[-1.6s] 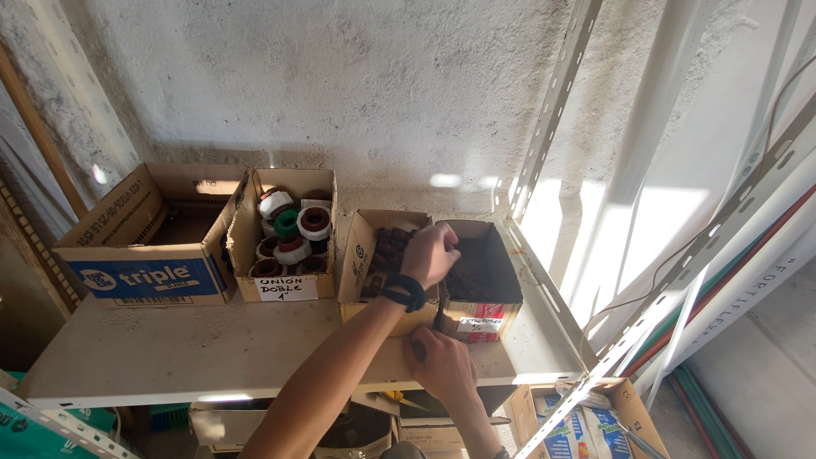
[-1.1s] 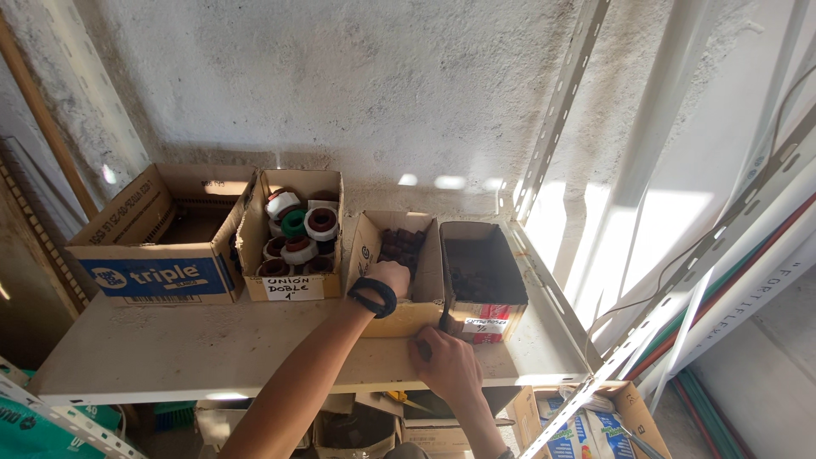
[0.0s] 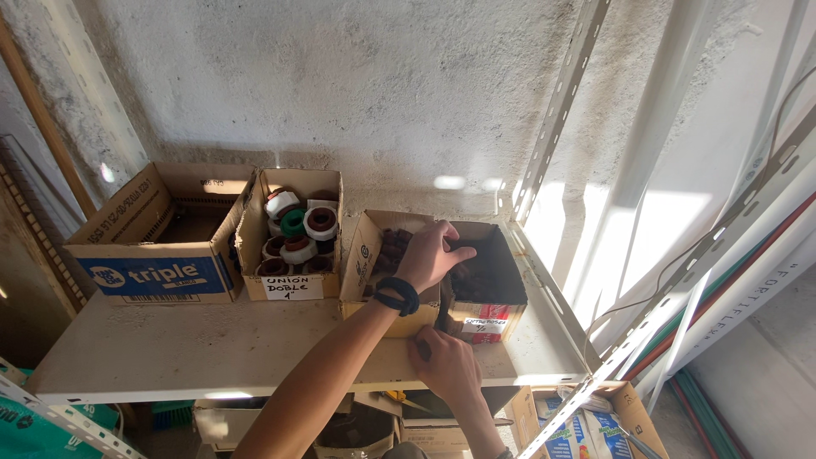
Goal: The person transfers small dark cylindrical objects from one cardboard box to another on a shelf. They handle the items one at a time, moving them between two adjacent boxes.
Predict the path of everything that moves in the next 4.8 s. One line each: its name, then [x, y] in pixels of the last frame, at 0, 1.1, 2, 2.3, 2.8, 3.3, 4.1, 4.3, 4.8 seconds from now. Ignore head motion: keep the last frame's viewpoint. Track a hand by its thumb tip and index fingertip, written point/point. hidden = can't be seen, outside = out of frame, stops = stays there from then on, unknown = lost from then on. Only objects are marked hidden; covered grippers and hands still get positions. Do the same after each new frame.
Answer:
small dark pipe fitting: hidden hidden hidden hidden [420, 235] [419, 240] [417, 241] [441, 234] [454, 246]
left hand: [473, 256]/[455, 242] [417, 254]/[405, 252] [378, 263]/[392, 267] [386, 272]/[399, 274] [429, 246]/[419, 241] [421, 244]/[416, 239] [409, 245]/[397, 237] [450, 232]/[445, 234] [470, 252]/[460, 237]

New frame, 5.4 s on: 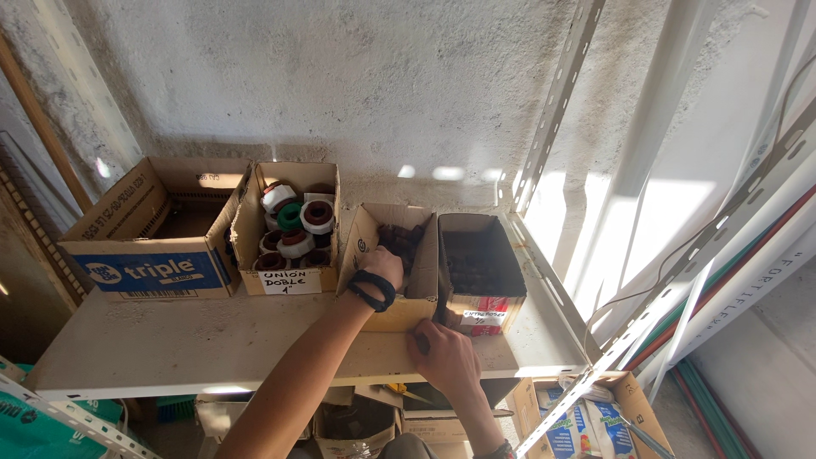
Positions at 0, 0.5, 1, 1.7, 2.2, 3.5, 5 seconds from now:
left hand: [392, 272]/[389, 270] [413, 238]/[400, 239] [477, 226]/[457, 225] [398, 285]/[398, 286] [389, 266]/[401, 266] [405, 263]/[412, 260] [412, 217]/[408, 227]

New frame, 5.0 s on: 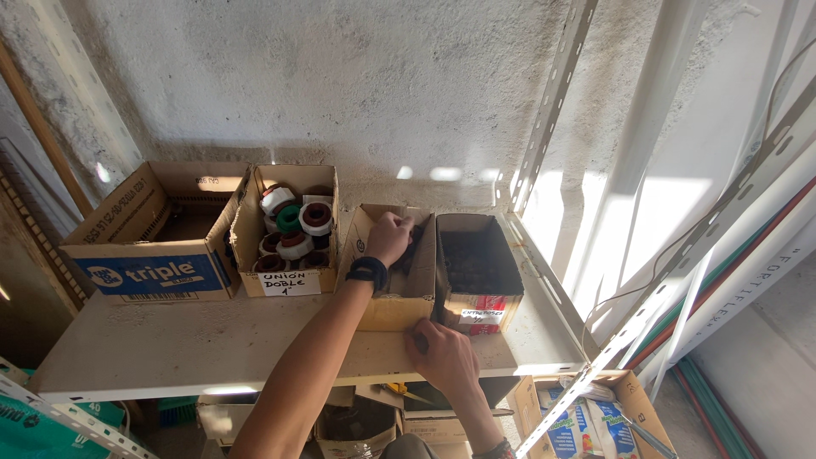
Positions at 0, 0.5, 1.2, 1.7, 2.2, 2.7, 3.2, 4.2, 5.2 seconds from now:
left hand: [409, 218]/[405, 229] [429, 217]/[427, 211] [400, 247]/[411, 239] [409, 195]/[420, 205] [422, 218]/[416, 217] [407, 247]/[425, 229] [402, 248]/[408, 250] [434, 220]/[430, 213] [402, 210]/[418, 224]

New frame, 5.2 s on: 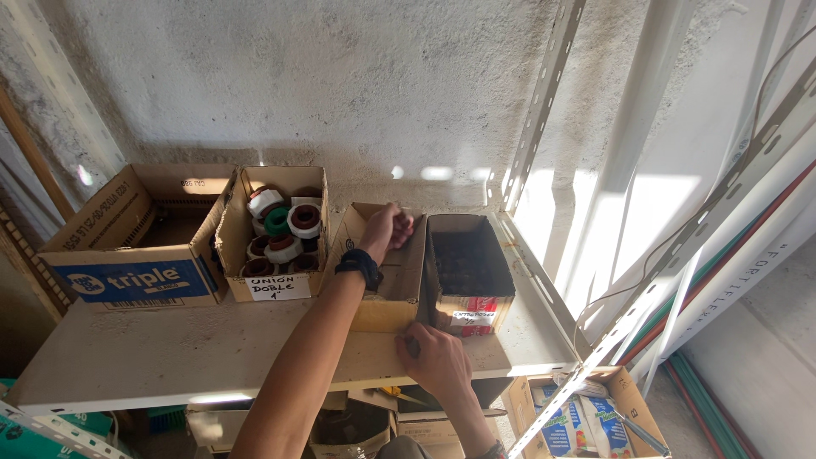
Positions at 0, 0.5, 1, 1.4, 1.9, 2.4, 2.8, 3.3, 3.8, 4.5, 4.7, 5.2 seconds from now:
small dark pipe fitting: [402, 226] hidden hidden hidden [413, 229] [409, 218] [406, 210] [402, 199] [399, 234] [402, 229] [403, 227] [405, 223]
left hand: [390, 211]/[407, 226] [382, 236]/[387, 235] [384, 253]/[381, 253] [397, 258]/[393, 250] [405, 218]/[403, 228] [402, 227]/[401, 233] [382, 249]/[379, 248] [398, 204]/[406, 203] [405, 231]/[405, 225] [373, 262]/[375, 269] [376, 275]/[375, 268] [424, 226]/[410, 226]

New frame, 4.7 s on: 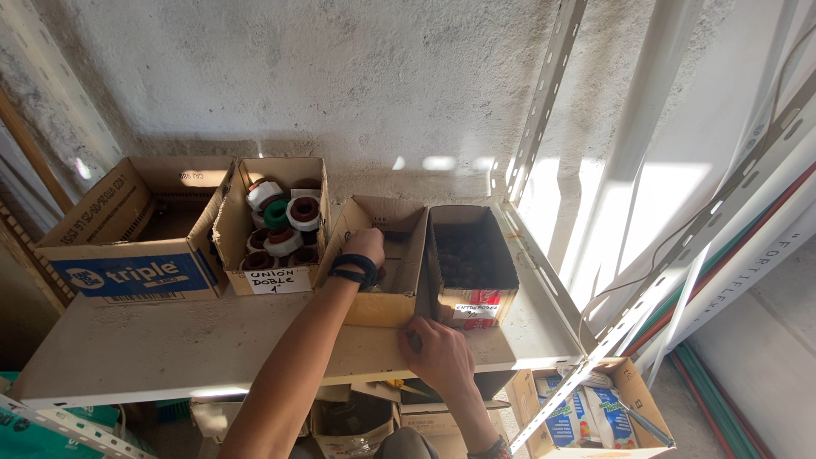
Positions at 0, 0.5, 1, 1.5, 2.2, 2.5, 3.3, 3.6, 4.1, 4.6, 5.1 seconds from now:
small dark pipe fitting: [414, 340] [415, 339] [415, 341] [421, 312] [394, 264] [385, 247] hidden hidden hidden hidden hidden
left hand: [377, 267]/[376, 260] [424, 218]/[410, 218] [421, 217]/[422, 222] [364, 249]/[355, 266] [336, 262]/[345, 273] [346, 274]/[347, 275] [358, 281]/[358, 287] [372, 282]/[359, 297] [380, 289]/[356, 304] [381, 288]/[360, 304] [382, 290]/[364, 306]
right hand: [404, 333]/[412, 339] [405, 332]/[414, 339] [404, 333]/[413, 339] [396, 299]/[403, 309] [377, 280]/[381, 273] [388, 263]/[382, 242] [445, 247]/[450, 227] [393, 280]/[394, 276] [399, 276]/[400, 254] [397, 259]/[396, 245] [352, 268]/[360, 232]

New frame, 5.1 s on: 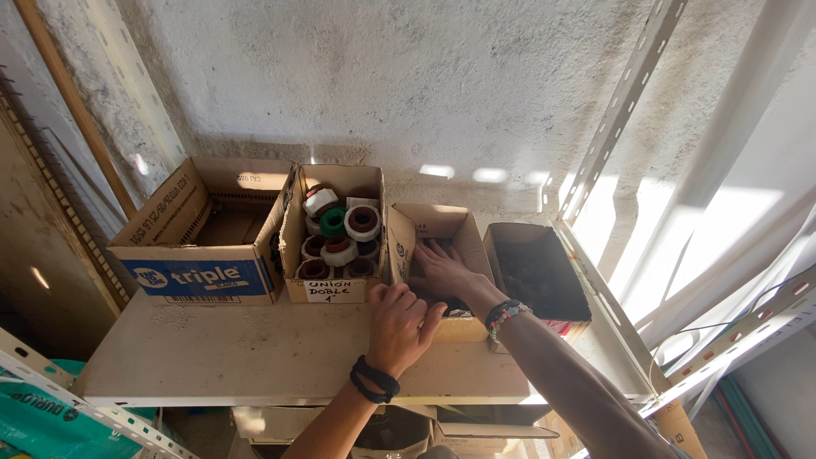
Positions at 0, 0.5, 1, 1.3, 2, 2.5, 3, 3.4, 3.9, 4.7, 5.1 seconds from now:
small dark pipe fitting: hidden hidden [453, 218] [458, 221] [474, 229] hidden hidden hidden hidden hidden hidden
small dark pipe fitting: hidden hidden hidden hidden hidden hidden hidden [425, 254] [544, 242] [529, 251] hidden
left hand: [446, 306]/[423, 321] [453, 316]/[422, 319] [461, 330]/[425, 324] [461, 329]/[424, 324] [450, 312]/[419, 310] stops
right hand: [404, 279]/[412, 241] [429, 287]/[435, 247] [452, 261]/[457, 230] [456, 267]/[453, 245] [477, 239]/[466, 230] [538, 267]/[544, 246] [451, 269]/[451, 271] [430, 262]/[422, 247] [539, 243]/[531, 228] [531, 255]/[522, 240] [489, 242]/[494, 232]

